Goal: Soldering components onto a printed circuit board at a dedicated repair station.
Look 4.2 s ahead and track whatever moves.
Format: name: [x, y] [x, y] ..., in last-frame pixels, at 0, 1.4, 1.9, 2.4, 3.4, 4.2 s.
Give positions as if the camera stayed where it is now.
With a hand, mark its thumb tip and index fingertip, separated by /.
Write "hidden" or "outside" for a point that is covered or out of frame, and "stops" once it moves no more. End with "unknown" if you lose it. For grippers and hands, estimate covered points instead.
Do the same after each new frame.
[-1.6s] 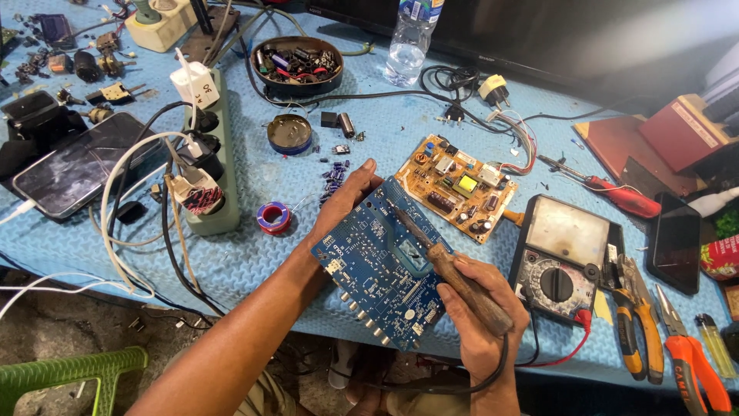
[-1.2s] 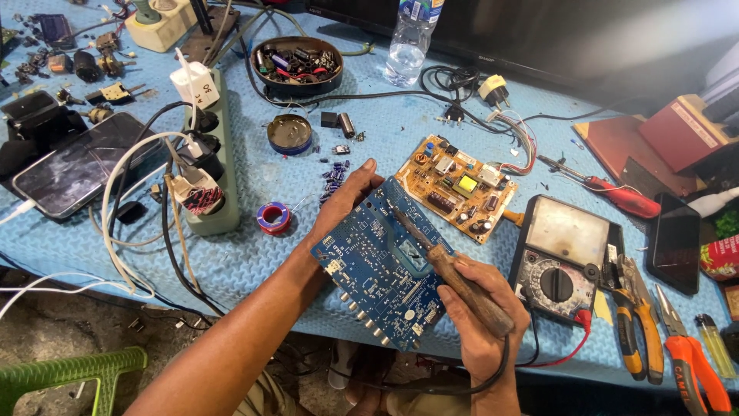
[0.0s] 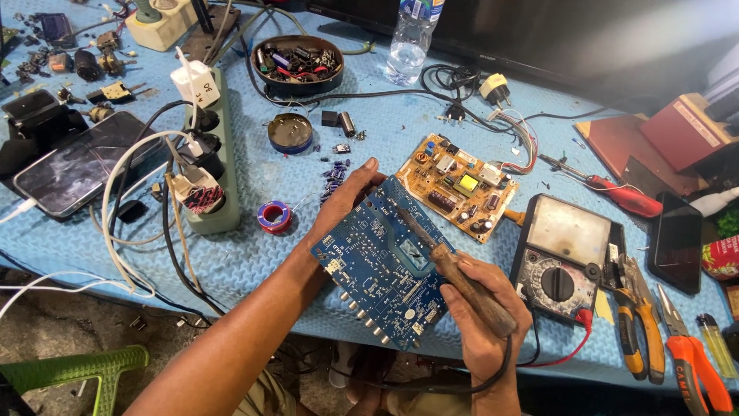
left hand: [374, 163]/[394, 184] [377, 168]/[389, 180] [378, 169]/[392, 186] [374, 178]/[383, 167] [380, 171]/[389, 180] [387, 174]/[394, 189]

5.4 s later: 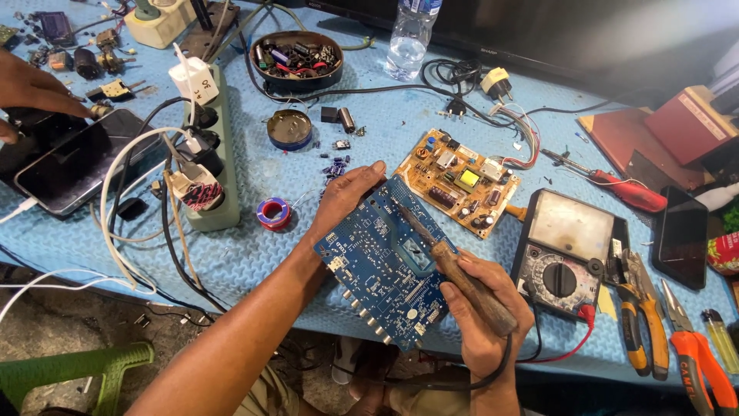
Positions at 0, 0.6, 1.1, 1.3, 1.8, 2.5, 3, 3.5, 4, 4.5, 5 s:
blue circuit board: [388, 262] [388, 262] [389, 263] [389, 265] [388, 261] [398, 265] [469, 240] [459, 252] [444, 259] [434, 267] [480, 267]
wooden-handled soldering iron: [456, 270] [488, 261] [459, 258] [447, 273] [429, 290] [446, 305] [545, 276] [518, 283] [504, 292] [494, 308] [563, 311]
left hand: [382, 167]/[389, 183] [383, 168]/[381, 188] [383, 166]/[390, 185] [382, 165]/[390, 186] [383, 167]/[398, 178] [372, 163]/[402, 180] [397, 196]/[405, 183] [405, 201]/[414, 200] [403, 200]/[409, 209] [402, 198]/[405, 202] [414, 251]/[423, 242]
right hand: [447, 288]/[462, 265] [466, 284]/[490, 260] [396, 299]/[450, 257] [377, 326]/[440, 278] [372, 326]/[424, 293] [383, 330]/[444, 301] [512, 302]/[568, 265] [481, 315]/[540, 280] [456, 326]/[515, 288] [436, 336]/[504, 301] [502, 333]/[580, 314]

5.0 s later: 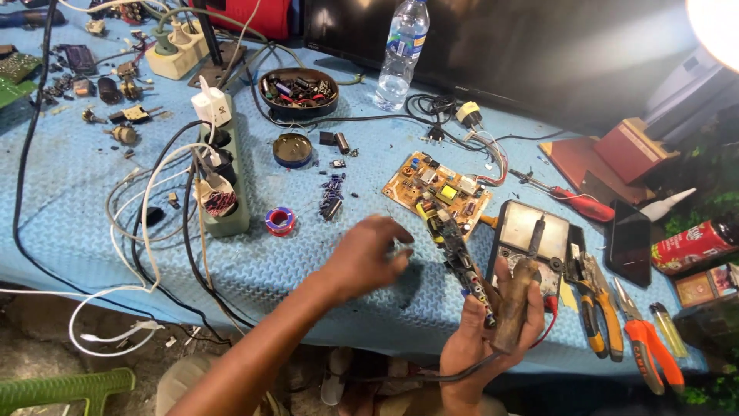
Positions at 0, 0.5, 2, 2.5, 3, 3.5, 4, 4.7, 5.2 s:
blue circuit board: [457, 254] [469, 253] [396, 255] [404, 254] [399, 259] stops
wooden-handled soldering iron: [522, 284] [530, 288] [428, 291] [451, 285] [463, 252] [457, 261] [455, 268] [453, 267] [447, 265]
left hand: [403, 252]/[410, 244] [385, 259]/[411, 253] [375, 205]/[383, 203] [385, 208]/[395, 203] [380, 208]/[392, 206] [377, 204]/[388, 206] [383, 209]/[392, 206] stops
right hand: [476, 305]/[536, 287] [491, 306]/[544, 291] [382, 319]/[424, 297] [419, 314]/[446, 286] [458, 269]/[468, 242] [461, 273]/[464, 250] [456, 282]/[458, 258] [447, 281]/[457, 260] [443, 284]/[454, 259]

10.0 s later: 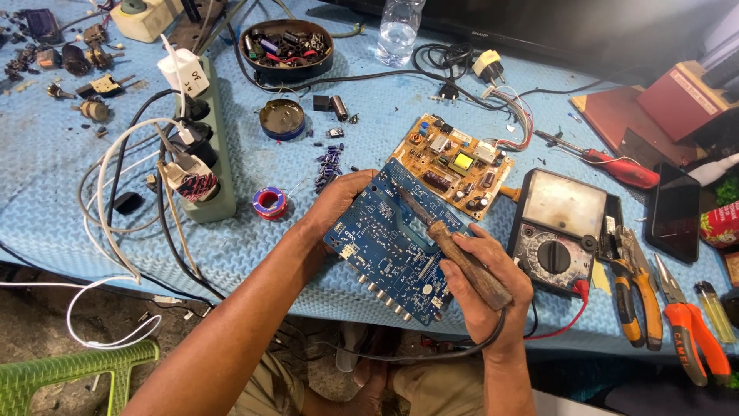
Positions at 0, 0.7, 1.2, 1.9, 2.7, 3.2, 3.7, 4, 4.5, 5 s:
left hand: [383, 195]/[396, 188] [382, 191]/[396, 186] [382, 202]/[395, 192] [380, 184]/[393, 180] [376, 178]/[393, 176] [377, 168]/[389, 174] stops

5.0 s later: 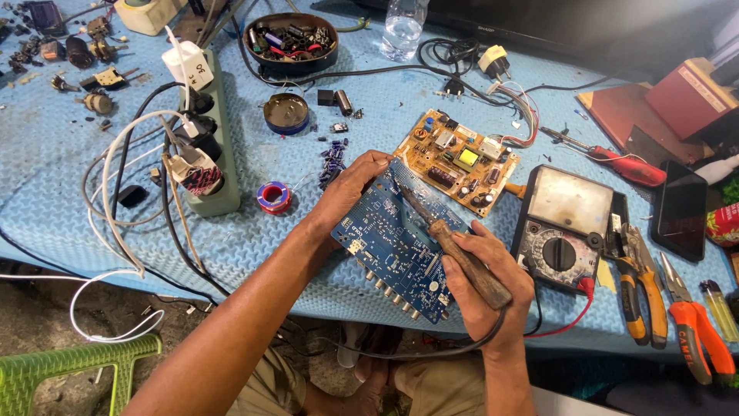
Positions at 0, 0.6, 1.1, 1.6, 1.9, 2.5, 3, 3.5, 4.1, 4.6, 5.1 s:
blue circuit board: [404, 242] [405, 243] [404, 243] [405, 243] [405, 243] [405, 244] [406, 245] [405, 238] [421, 240] [396, 243] [419, 226]
wooden-handled soldering iron: [455, 247] [457, 249] [457, 249] [457, 250] [457, 251] [453, 251] [443, 257] [467, 226] [486, 232] [393, 167] [287, 118]
left hand: [384, 162]/[397, 167] [386, 162]/[396, 167] [385, 162]/[397, 167] [387, 162]/[397, 165] [387, 162]/[398, 164] [387, 165]/[406, 155] [383, 161]/[404, 153] [379, 163]/[380, 175] [392, 206]/[402, 166] [375, 179]/[380, 155] [368, 181]/[366, 157]
right hand: [448, 266]/[459, 245] [453, 264]/[463, 244] [452, 265]/[463, 246] [451, 266]/[464, 246] [451, 266]/[463, 247] [447, 267]/[460, 246] [433, 272]/[447, 252] [439, 259]/[466, 227] [449, 253]/[485, 229] [375, 187]/[394, 149] [274, 125]/[281, 108]

